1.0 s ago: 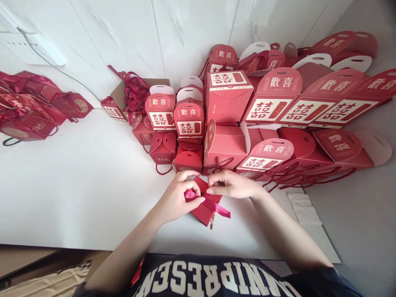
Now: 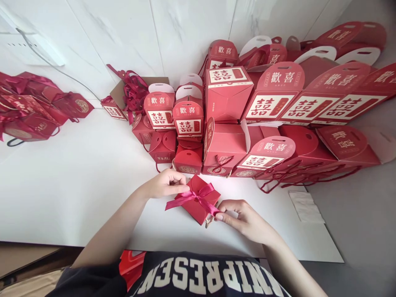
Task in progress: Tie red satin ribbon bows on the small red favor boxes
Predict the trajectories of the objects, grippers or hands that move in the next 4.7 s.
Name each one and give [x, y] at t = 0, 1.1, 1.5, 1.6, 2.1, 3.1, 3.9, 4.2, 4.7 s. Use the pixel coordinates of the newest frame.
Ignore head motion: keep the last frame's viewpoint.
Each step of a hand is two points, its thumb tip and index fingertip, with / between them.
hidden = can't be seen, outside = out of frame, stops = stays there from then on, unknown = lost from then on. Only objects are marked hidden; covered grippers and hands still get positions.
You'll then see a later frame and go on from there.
small red favor box with satin bow: [200, 200] [202, 199] [201, 200] [202, 199] [204, 198] [205, 198] [201, 189] [198, 189] [200, 196]
left hand: [191, 189]/[181, 195] [183, 202]/[172, 207] [184, 210]/[174, 219] [183, 209]/[173, 218] [181, 203]/[173, 204] [204, 195]/[200, 193] [193, 180]/[182, 188] [194, 189]/[178, 193] [197, 187]/[177, 189]
right hand: [217, 215]/[216, 223] [217, 187]/[214, 185] [212, 192]/[223, 197] [212, 191]/[223, 196] [210, 189]/[219, 192] [211, 188]/[219, 193] [183, 223]/[180, 212] [196, 226]/[183, 215] [220, 241]/[209, 241]

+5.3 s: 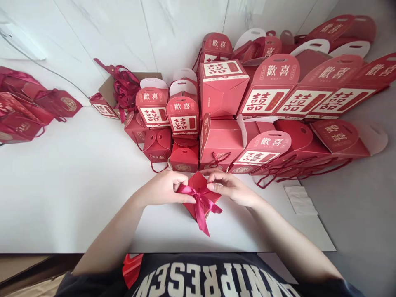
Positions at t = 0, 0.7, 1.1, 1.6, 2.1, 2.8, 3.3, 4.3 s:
small red favor box with satin bow: [200, 198] [196, 196] [181, 215] [79, 182] [7, 128] stops
small red double-happiness box with rounded flaps: [153, 106] [153, 106] [153, 106] [153, 106] [153, 106] [150, 106] [165, 132] [197, 189]
left hand: [195, 200]/[176, 193] [181, 188]/[178, 182] [182, 237]/[179, 181] [83, 185]/[67, 171] [121, 138]/[104, 123] [151, 113]/[144, 103] unknown
right hand: [208, 186]/[210, 191] [217, 183]/[210, 179] [214, 196]/[209, 191] [215, 192]/[212, 192] [215, 192]/[211, 192] [206, 186]/[201, 189] [222, 183]/[214, 183] [203, 199]/[197, 194]

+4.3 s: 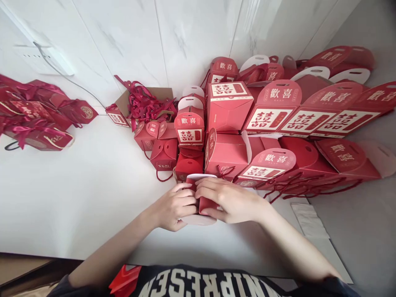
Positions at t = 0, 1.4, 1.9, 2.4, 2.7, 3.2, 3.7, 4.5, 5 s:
small red double-happiness box with rounded flaps: [201, 200] [189, 199] [194, 193] stops
red satin ribbon: hidden hidden hidden [128, 91] [136, 107] [194, 157] [211, 151] [220, 173] [217, 182]
left hand: [189, 216]/[200, 214] [129, 114]/[133, 109] [154, 109]/[146, 106] [127, 81]/[129, 84] [110, 87]/[117, 97] [179, 146]/[184, 147] [197, 167]/[195, 166] [213, 177]/[215, 184] [213, 190]/[216, 197]
right hand: [206, 211]/[201, 206] [203, 200]/[192, 189] [210, 185]/[202, 175] [223, 173]/[217, 162] [219, 173]/[211, 162] [212, 172]/[213, 169] [249, 142]/[238, 142] [239, 162]/[239, 181] [224, 170]/[233, 189]

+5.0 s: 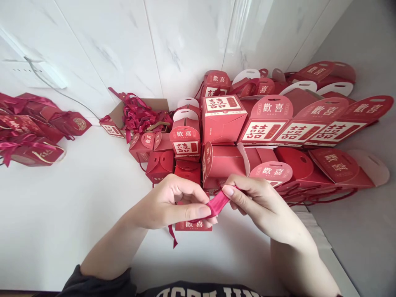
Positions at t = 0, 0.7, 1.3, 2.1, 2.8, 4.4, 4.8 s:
red satin ribbon: [217, 203] [193, 204] [198, 181] [212, 205] [218, 208] [217, 191] [213, 199]
left hand: [213, 214]/[217, 221] [196, 215]/[197, 224] [197, 189]/[213, 168] [208, 220]/[220, 235] [197, 185]/[219, 174] [208, 194]/[220, 190] [209, 203]/[224, 207]
right hand: [223, 189]/[234, 208] [216, 192]/[205, 190] [204, 211]/[198, 225] [221, 195]/[209, 204] [217, 241]/[205, 251] [216, 205]/[214, 213] [216, 202]/[215, 216]

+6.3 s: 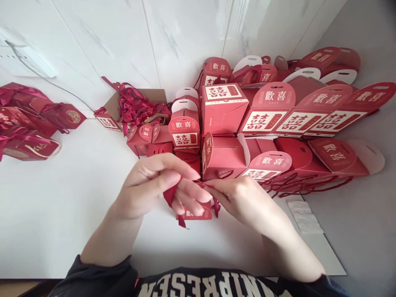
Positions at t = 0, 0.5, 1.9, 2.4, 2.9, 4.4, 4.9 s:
small red double-happiness box with rounded flaps: [198, 208] [198, 208] [194, 208] [197, 206] [194, 227] [200, 203] [199, 203]
red satin ribbon: [189, 190] [217, 209] [239, 222] [225, 221] [224, 217] [224, 210] [222, 213]
right hand: [212, 187]/[215, 199] [275, 215]/[271, 224] [226, 199]/[229, 210] [214, 196]/[216, 205] [224, 203]/[227, 214] [216, 193]/[226, 206] [210, 192]/[220, 204]

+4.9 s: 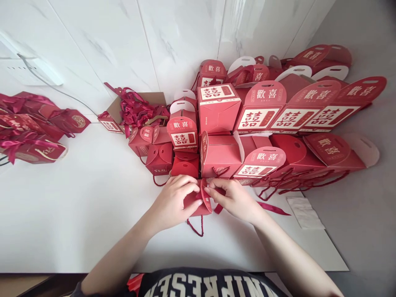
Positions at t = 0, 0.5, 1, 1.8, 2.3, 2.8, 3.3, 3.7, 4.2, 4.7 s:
small red double-happiness box with rounded flaps: [197, 199] [194, 200] [189, 201] [188, 203] [188, 203] [188, 203] [188, 203] [188, 204] [189, 204] [192, 201]
red satin ribbon: [219, 208] [256, 204] [247, 205] [246, 205] [245, 205] [245, 204] [245, 203] [245, 203] [245, 203] [202, 197]
left hand: [199, 198]/[200, 196] [181, 203]/[183, 208] [177, 202]/[173, 201] [175, 204]/[177, 197] [175, 204]/[175, 202] [175, 204]/[175, 202] [177, 205]/[176, 204] [180, 206]/[178, 203] [176, 196]/[174, 207] [151, 198]/[149, 210]
right hand: [207, 188]/[217, 200] [202, 196]/[200, 203] [184, 197]/[189, 199] [184, 194]/[188, 196] [184, 194]/[188, 196] [184, 194]/[188, 195] [184, 194]/[186, 196] [186, 190]/[187, 194] [183, 198]/[182, 196] [202, 197]/[201, 199]

